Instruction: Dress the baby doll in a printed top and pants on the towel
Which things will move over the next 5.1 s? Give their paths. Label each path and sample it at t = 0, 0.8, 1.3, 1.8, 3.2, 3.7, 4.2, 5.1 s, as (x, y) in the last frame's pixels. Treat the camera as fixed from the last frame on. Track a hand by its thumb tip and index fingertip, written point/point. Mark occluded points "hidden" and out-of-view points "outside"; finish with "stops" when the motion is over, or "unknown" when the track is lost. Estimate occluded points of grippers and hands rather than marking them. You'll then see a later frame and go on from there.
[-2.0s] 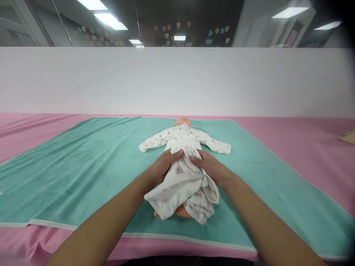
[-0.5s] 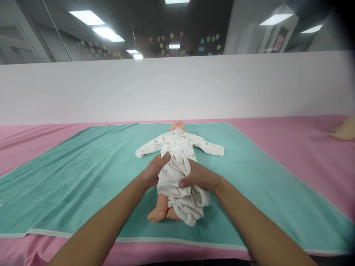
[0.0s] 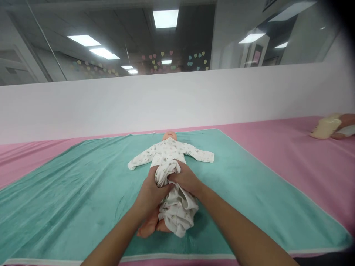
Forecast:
white printed baby pants: (175, 199) (171, 212) (161, 228) (159, 230) (163, 216) (163, 212) (161, 207) (163, 208)
baby doll: (169, 163) (169, 163) (169, 163) (170, 172) (169, 172) (169, 171) (170, 169) (164, 160)
left hand: (171, 183)/(164, 166) (163, 193)/(164, 185) (151, 214)/(149, 209) (155, 211)/(155, 214) (158, 228)/(151, 191) unknown
right hand: (167, 177)/(164, 169) (166, 200)/(162, 195) (158, 218)/(167, 211) (155, 213)/(167, 207) (159, 195)/(169, 197) (160, 194)/(168, 197) (160, 183)/(164, 188) (180, 158)/(182, 148)

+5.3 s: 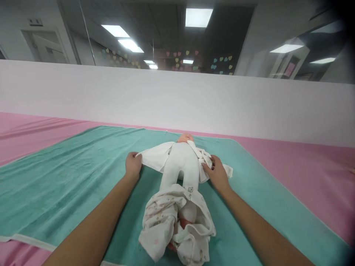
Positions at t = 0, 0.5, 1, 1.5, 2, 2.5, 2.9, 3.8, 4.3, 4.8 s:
white printed baby pants: (174, 219) (174, 219) (176, 226) (176, 219) (179, 211) (181, 204) (183, 197) (183, 200) stops
left hand: (142, 157)/(141, 154) (168, 171)/(170, 172) (170, 215)/(181, 206) (172, 190)/(172, 186) (170, 175)/(169, 172) (168, 169)/(171, 159) (173, 158)/(174, 158) (179, 159)/(179, 157) (176, 159)/(177, 158) (174, 159)/(176, 160)
right hand: (204, 164)/(209, 156) (228, 166)/(227, 162) (206, 166)/(205, 169) (183, 186)/(190, 196) (192, 190)/(206, 190) (201, 177)/(203, 178) (199, 156)/(200, 159) (195, 157)/(195, 156) (190, 158)/(189, 160) (203, 159)/(199, 154)

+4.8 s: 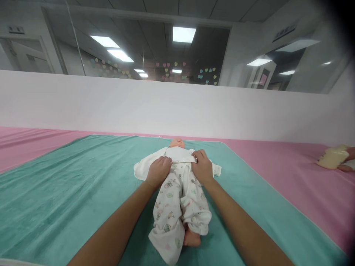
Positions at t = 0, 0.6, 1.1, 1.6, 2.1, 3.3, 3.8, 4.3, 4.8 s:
white printed baby pants: (179, 204) (178, 203) (179, 198) (177, 198) (179, 199) (180, 200) (180, 196) stops
left hand: (169, 163)/(170, 164) (167, 164)/(169, 165) (172, 163)/(173, 161) (169, 162)/(172, 162) (167, 161)/(166, 160) (169, 157)/(171, 155) (165, 156)/(165, 160) (165, 169)/(168, 169) unknown
right hand: (194, 162)/(191, 157) (190, 165)/(187, 162) (190, 163)/(187, 160) (190, 167)/(188, 161) (195, 165)/(194, 161) (189, 159)/(189, 161) (188, 155)/(190, 160) (192, 161)/(193, 166) (194, 163)/(194, 163)

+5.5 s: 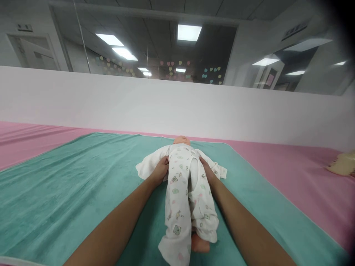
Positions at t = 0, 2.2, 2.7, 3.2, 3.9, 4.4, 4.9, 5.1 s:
white printed baby pants: (186, 194) (179, 197) stops
right hand: (195, 161)/(195, 161) (190, 164)/(187, 158) unknown

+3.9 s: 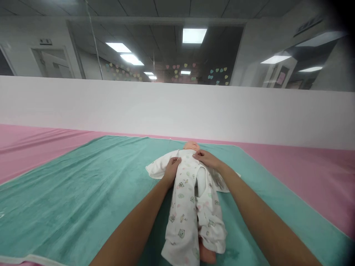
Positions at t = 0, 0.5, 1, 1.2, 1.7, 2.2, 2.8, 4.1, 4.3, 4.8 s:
white printed baby pants: (192, 201) (185, 203) (186, 204) (185, 205) (216, 235) (245, 236) outside (217, 201) (218, 198) (223, 197)
white printed baby top: (187, 155) (187, 155) (187, 155) (187, 155) (187, 155) (187, 155) (187, 155) (187, 155) (187, 155) (198, 157)
baby doll: (190, 168) (190, 168) (190, 168) (190, 168) (190, 168) (190, 168) (190, 168) (196, 171) (198, 170) (198, 168)
left hand: (182, 159)/(181, 160) (181, 162)/(179, 161) (178, 162)/(178, 163) (177, 164)/(177, 161) (178, 172)/(178, 172) (206, 260)/(213, 246) outside (191, 186)/(198, 187) (195, 193)/(203, 191) (197, 194)/(202, 186)
right hand: (194, 157)/(197, 159) (183, 155)/(186, 154) (187, 149)/(189, 151) (194, 159)/(192, 155) (226, 249)/(227, 247) (224, 246)/(223, 251) outside (208, 189)/(203, 179) (210, 186)/(206, 177) (215, 190)/(209, 183)

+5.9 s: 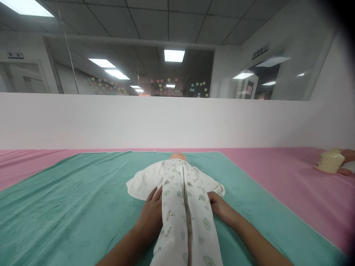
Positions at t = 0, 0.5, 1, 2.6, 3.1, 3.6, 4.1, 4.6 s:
white printed baby top: (175, 171) (176, 176) (176, 178) (183, 186) (180, 184) (175, 186) (176, 191) (178, 196)
left hand: (172, 207)/(177, 188) (169, 217)/(175, 215) unknown
right hand: (204, 209)/(196, 211) (202, 215)/(194, 219) (211, 207)/(205, 212) (225, 179)/(216, 184) (220, 169)/(211, 172) (178, 176)/(179, 186) (179, 164)/(182, 168) (180, 162)/(181, 167)

